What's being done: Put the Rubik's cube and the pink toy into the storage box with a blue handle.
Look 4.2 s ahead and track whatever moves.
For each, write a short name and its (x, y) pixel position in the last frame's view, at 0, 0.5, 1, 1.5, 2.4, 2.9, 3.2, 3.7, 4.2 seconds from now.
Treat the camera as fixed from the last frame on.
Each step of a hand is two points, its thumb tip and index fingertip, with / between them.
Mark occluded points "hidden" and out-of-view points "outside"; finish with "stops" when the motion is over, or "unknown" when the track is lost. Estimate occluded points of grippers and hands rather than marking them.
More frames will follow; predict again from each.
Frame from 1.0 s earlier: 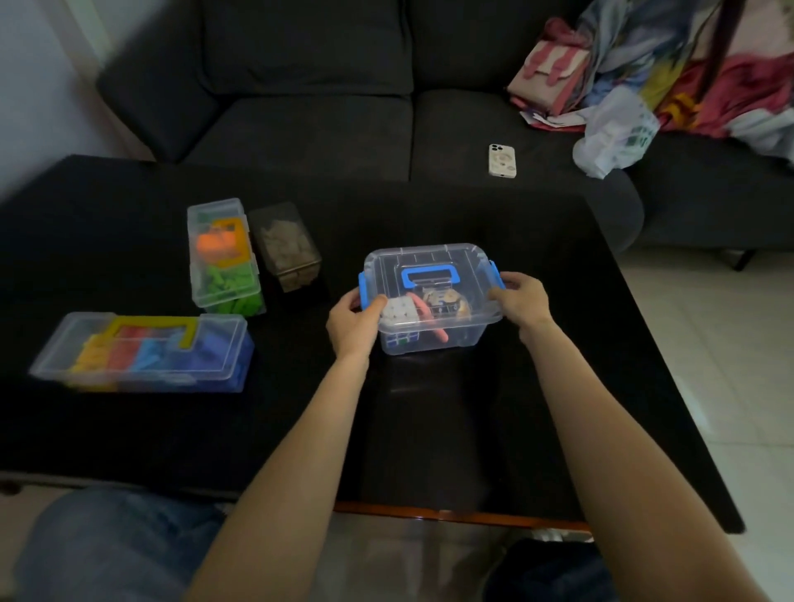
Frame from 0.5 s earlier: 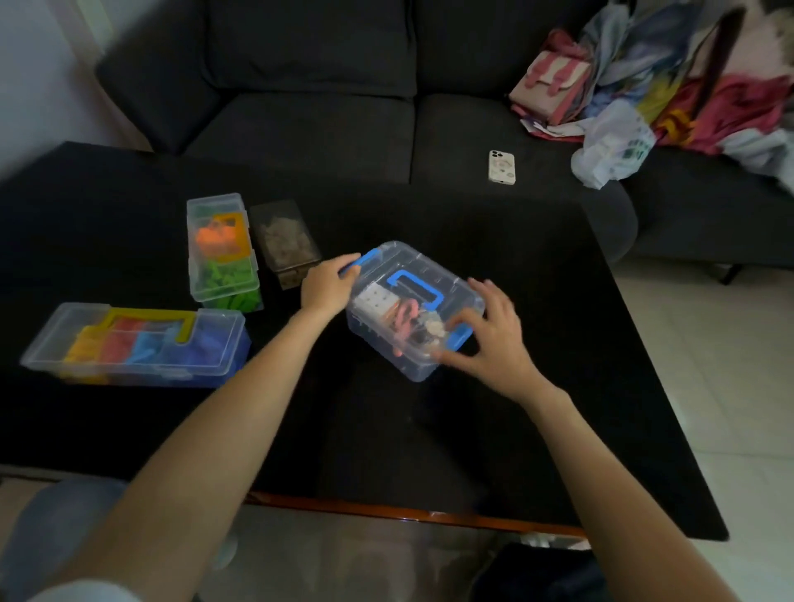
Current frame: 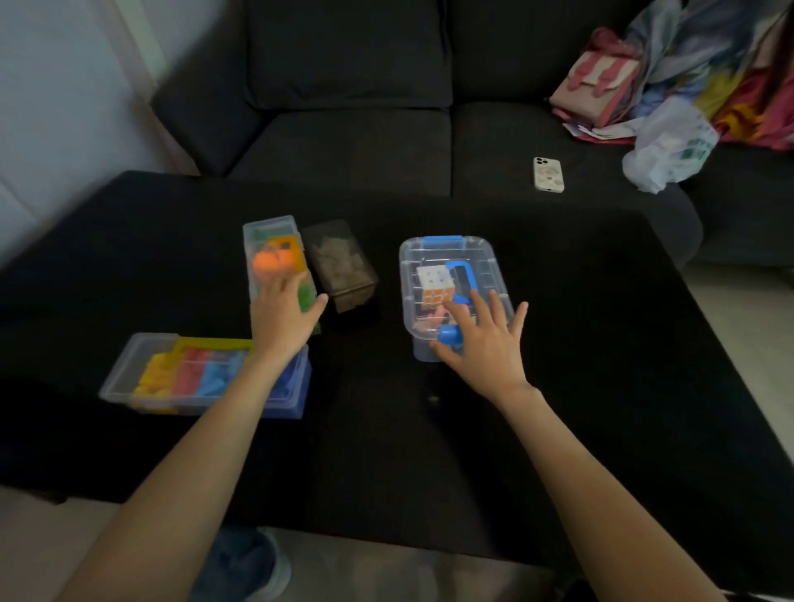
long clear box with green and orange toys: (279, 273) (280, 274) (283, 275) (324, 287) (309, 306) (310, 302) (312, 298) (303, 295) (303, 295)
small dark box of wooden pieces: (340, 264) (333, 261) (347, 268) (375, 296) (362, 304) stops
long clear box with yellow, red and blue blocks: (208, 375) (208, 375) (208, 375) (208, 375) (165, 371) (213, 305) (248, 290) (240, 287) (240, 287)
left hand: (325, 291)/(304, 270) (324, 309)/(301, 276) (305, 302)/(277, 274) (327, 322)/(310, 277) (204, 424)/(223, 366) (256, 333)/(243, 300) (295, 319)/(280, 294) (326, 337)/(312, 298) (318, 332)/(302, 292)
right hand: (435, 339)/(448, 295) (338, 307)/(334, 276) (327, 304)/(348, 278) (363, 337)/(365, 315) (310, 358)/(310, 318) (311, 346)/(311, 314) (316, 345)/(337, 303) (414, 336)/(430, 291) (403, 321)/(417, 286)

